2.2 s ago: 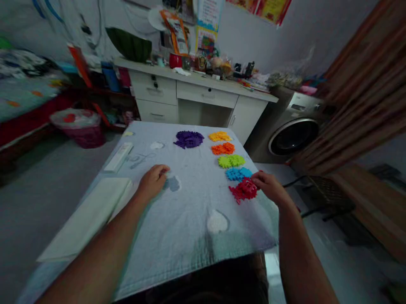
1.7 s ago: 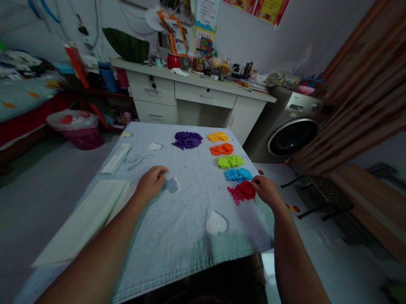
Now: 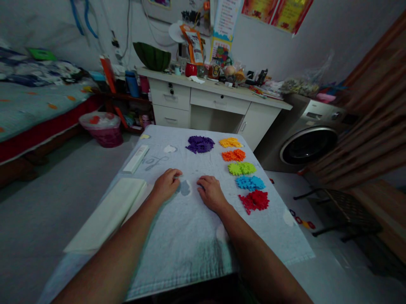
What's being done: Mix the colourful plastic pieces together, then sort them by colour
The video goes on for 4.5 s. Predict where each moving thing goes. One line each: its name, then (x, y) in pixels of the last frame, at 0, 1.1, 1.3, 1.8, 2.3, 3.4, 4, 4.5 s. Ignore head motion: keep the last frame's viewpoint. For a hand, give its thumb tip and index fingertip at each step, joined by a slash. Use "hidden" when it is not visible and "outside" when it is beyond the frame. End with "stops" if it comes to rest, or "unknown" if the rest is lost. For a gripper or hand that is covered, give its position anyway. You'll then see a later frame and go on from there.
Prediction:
red plastic pieces: (254, 201) (248, 204) (244, 205) (237, 201) (207, 173) (201, 180) stops
blue plastic pieces: (250, 182) (250, 182) (250, 182) (250, 182) (250, 182) (243, 186) (208, 165) (193, 167)
left hand: (178, 180)/(182, 176) (203, 207)/(207, 197) (230, 226)/(233, 201) (237, 219)/(236, 192) (212, 183)/(203, 160) (240, 197)/(238, 176) (205, 174)/(201, 150) (216, 177)/(219, 164)
right hand: (198, 189)/(195, 184) (250, 196)/(258, 189) (248, 196)/(254, 192) (236, 187)/(234, 190) (210, 165)/(207, 165) (241, 179)/(243, 178) (212, 155)/(208, 155) (251, 159)/(253, 158)

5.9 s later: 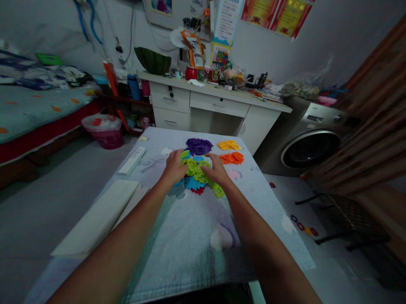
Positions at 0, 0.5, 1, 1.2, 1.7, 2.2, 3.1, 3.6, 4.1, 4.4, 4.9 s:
lime green plastic pieces: (197, 170) (203, 166) (215, 176) stops
orange plastic pieces: (232, 158) (232, 158) (228, 157) (222, 158) (217, 158) (191, 175) (193, 169) (186, 179) stops
purple plastic pieces: (199, 146) (199, 146) (199, 146) (199, 146) (199, 146) (199, 146) (199, 146) (197, 146) (195, 146) (199, 149) (183, 159)
left hand: (186, 166)/(186, 151) (183, 171)/(184, 161) (189, 171)/(185, 161) (190, 172)/(186, 162) (189, 171)/(186, 162) (185, 166)/(183, 158) (178, 162)/(177, 161) (185, 168)/(183, 164) (184, 168)/(182, 165) (182, 166)/(182, 164) (173, 158)/(177, 158)
right hand: (201, 168)/(203, 157) (221, 176)/(216, 170) (223, 159)/(232, 150) (219, 166)/(225, 152) (218, 163)/(220, 151) (200, 161)/(200, 152) (206, 163)/(206, 151) (192, 141)/(202, 134) (193, 150)/(197, 141) (201, 150)/(199, 144) (183, 161)/(185, 160)

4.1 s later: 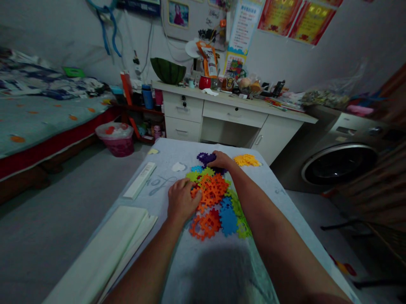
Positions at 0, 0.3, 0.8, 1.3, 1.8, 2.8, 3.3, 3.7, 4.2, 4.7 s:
purple plastic pieces: (209, 160) (216, 167) (201, 186) (202, 187) (198, 202) (211, 197) (220, 203) stops
yellow plastic pieces: (247, 160) (247, 160) (247, 160) (247, 160) (247, 160) (247, 160) (242, 158) (243, 160) (235, 169) (204, 197)
left hand: (198, 190)/(196, 185) (197, 188)/(196, 185) (188, 180)/(191, 178) (189, 180)/(190, 177) (191, 183)/(187, 174) (195, 185)/(187, 172) (196, 188)/(193, 179) (195, 188)/(193, 179) (196, 187)/(193, 180) (196, 184)/(194, 180)
right hand: (207, 166)/(212, 155) (217, 168)/(216, 160) (200, 187)/(202, 184) (202, 185)/(202, 167) (207, 212)/(196, 185) (210, 183)/(206, 173) (234, 163)/(247, 151) (240, 166)/(244, 157) (233, 175)/(234, 161) (230, 165)/(237, 156)

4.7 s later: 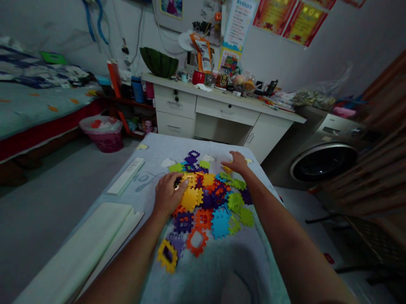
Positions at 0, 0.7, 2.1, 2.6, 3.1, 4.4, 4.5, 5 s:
yellow plastic pieces: (192, 193) (192, 193) (192, 193) (192, 193) (192, 193) (200, 194) (202, 192) (191, 182)
left hand: (185, 181)/(184, 176) (185, 181)/(184, 178) (183, 179)/(184, 177) (182, 178)/(184, 177) (183, 178)/(184, 176) (198, 210)/(196, 177) (201, 206)/(199, 177) (195, 189)/(184, 163)
right hand: (221, 162)/(229, 153) (221, 176)/(222, 160) (224, 181)/(221, 173) (210, 167)/(209, 165) unknown

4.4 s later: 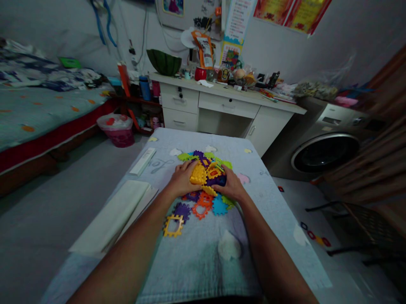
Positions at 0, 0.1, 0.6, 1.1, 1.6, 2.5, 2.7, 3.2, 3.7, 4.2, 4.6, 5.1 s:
yellow plastic pieces: (202, 175) (203, 173) (194, 164) (196, 172) (203, 176) hidden hidden hidden hidden hidden hidden hidden
heap of mixed-colour plastic pieces: (204, 184) (206, 184) (206, 186) (208, 185) (207, 187) (208, 188) (207, 186) (206, 185) (207, 181) (211, 175) (209, 176) (212, 180)
left hand: (200, 188)/(198, 162) (203, 185)/(201, 162) (198, 171)/(188, 150) (198, 174)/(190, 157) (208, 183)/(205, 160) (202, 168)/(201, 162) (201, 181)/(200, 168) (189, 233)/(188, 190) (204, 202)/(203, 176) (210, 171)/(206, 153) (202, 159)/(195, 152) (212, 176)/(213, 159)
right hand: (212, 186)/(221, 166) (211, 187)/(219, 164) (222, 174)/(226, 164) (229, 170)/(234, 165) (213, 181)/(217, 167) (230, 172)/(234, 165) (226, 194)/(233, 169) (222, 210)/(229, 178) (219, 192)/(218, 171) (223, 164)/(231, 152) (229, 166)/(235, 159) (219, 174)/(226, 158)

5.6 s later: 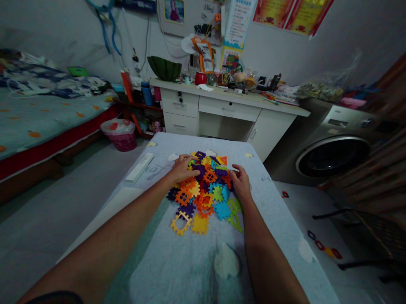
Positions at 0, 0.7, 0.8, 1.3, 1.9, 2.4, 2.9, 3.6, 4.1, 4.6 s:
left hand: (197, 172)/(196, 160) (206, 177)/(208, 169) (205, 176)/(208, 170) (196, 189)/(197, 170) (191, 202)/(190, 174) (188, 183)/(182, 170) (184, 181)/(184, 171) (186, 182)/(183, 171) (186, 182)/(182, 169) (191, 188)/(188, 172)
right hand: (232, 170)/(230, 165) (217, 182)/(224, 166) (217, 182)/(224, 166) (211, 171)/(212, 162) (202, 180)/(202, 171) (217, 165)/(216, 156) unknown

